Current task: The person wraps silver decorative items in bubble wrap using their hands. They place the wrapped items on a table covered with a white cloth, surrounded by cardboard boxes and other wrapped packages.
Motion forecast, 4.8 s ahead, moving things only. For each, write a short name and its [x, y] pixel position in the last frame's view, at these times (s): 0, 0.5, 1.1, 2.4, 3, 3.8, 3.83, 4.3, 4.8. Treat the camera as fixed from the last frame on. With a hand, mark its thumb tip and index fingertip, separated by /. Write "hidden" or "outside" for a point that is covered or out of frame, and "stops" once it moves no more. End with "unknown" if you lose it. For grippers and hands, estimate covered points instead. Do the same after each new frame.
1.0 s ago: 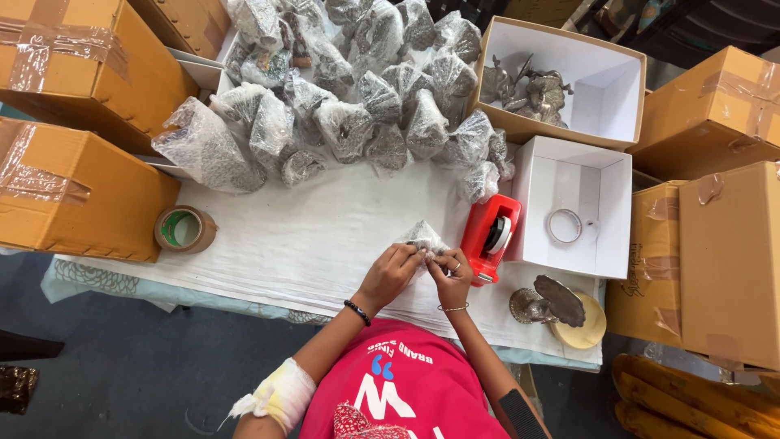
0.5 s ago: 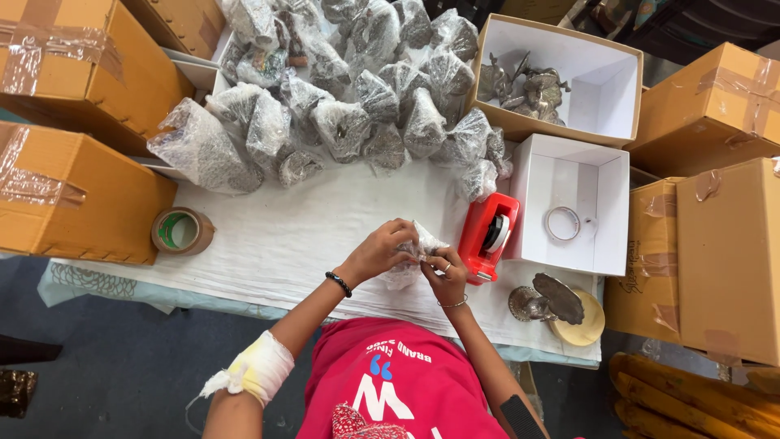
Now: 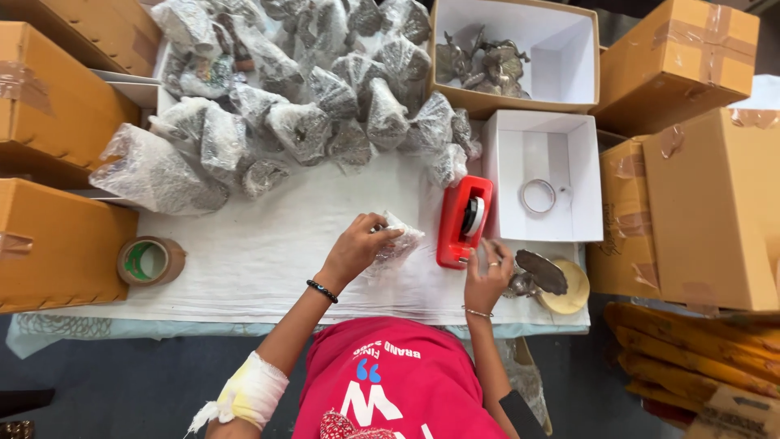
small bubble-wrapped silver item: [394, 241] [390, 243] [390, 247] [383, 237] [380, 238] [325, 246] [322, 246] [223, 223] [184, 222]
left hand: [385, 243]/[400, 232] [384, 249]/[391, 232] [383, 250]/[388, 233] [365, 248]/[382, 231] [360, 237]/[379, 222] [304, 227]/[293, 220] [308, 229]/[292, 225] [212, 227]/[208, 203] [189, 235]/[171, 200]
right hand: [467, 253]/[474, 241] [469, 253]/[461, 251] [462, 261]/[467, 259] [380, 239]/[379, 245] [387, 250]/[390, 259] [328, 304]/[315, 285] [326, 305]/[312, 290] [347, 270]/[342, 266] [268, 233]/[258, 220]

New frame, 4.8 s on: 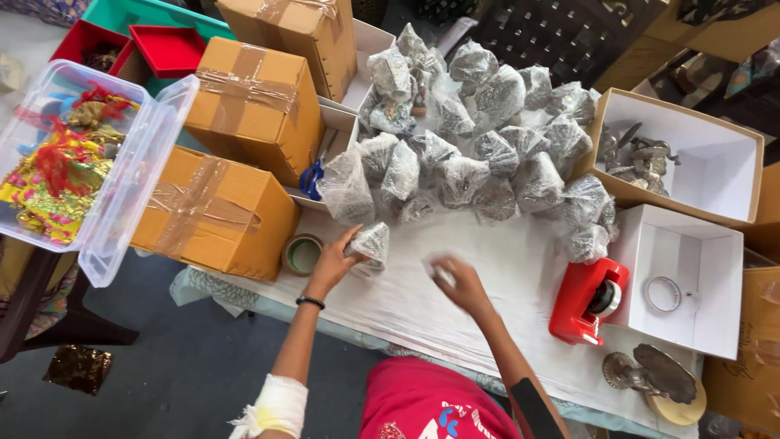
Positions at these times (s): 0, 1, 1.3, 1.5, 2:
small bubble-wrapped silver item: [369, 248] [340, 272] [360, 200] [371, 197] [360, 191]
silver item in loose, tall bubble wrap: [346, 189] [458, 300] [494, 307] [499, 307] [495, 288]
left hand: [369, 259]/[364, 226] [321, 278]/[314, 273] [345, 209]/[337, 206] [357, 206]/[348, 204] [481, 302]/[479, 259]
right hand: [430, 277]/[427, 263] [473, 292]/[464, 280] [521, 312]/[507, 297] [527, 313]/[511, 296] [522, 297]/[550, 269]

